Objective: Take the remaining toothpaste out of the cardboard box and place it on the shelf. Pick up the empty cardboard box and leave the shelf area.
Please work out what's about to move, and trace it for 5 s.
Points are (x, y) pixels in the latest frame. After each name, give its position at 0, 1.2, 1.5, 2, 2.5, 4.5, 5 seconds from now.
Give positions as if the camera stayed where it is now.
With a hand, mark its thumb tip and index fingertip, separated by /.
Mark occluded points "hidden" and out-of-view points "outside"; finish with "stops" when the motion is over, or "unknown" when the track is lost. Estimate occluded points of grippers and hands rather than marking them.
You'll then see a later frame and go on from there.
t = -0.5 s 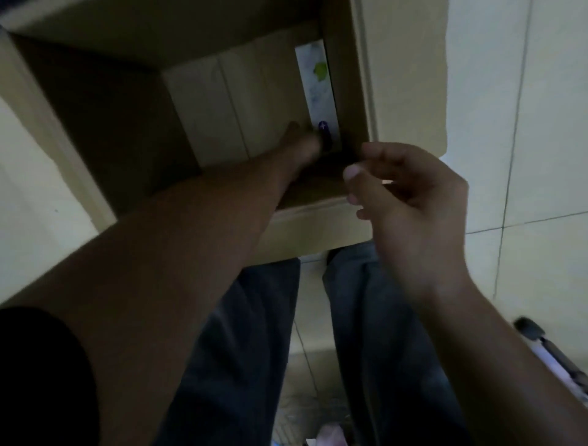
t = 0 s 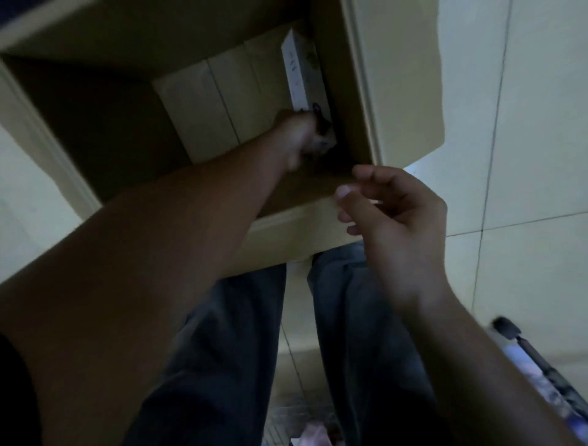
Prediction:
open brown cardboard box: (221, 120) (221, 120) hidden hidden hidden (194, 181) hidden

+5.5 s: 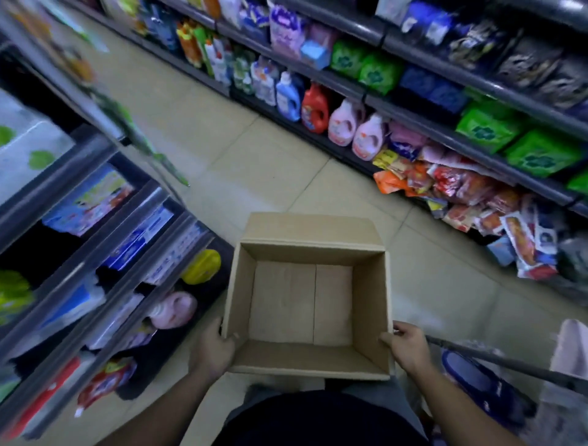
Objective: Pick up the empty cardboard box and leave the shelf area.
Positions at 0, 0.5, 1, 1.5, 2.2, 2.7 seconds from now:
open brown cardboard box: (310, 299) (379, 195) (297, 105) (208, 59) (91, 13) (84, 60)
left hand: (237, 337)/(238, 326) (316, 216)/(313, 211) (257, 141)/(251, 140) (187, 101)/(182, 97) (73, 45)/(69, 42) (74, 87)/(72, 91)
right hand: (383, 342)/(376, 335) (443, 228)/(443, 226) (354, 98)/(354, 99) (249, 35)/(251, 39) outside (108, 39)/(106, 38)

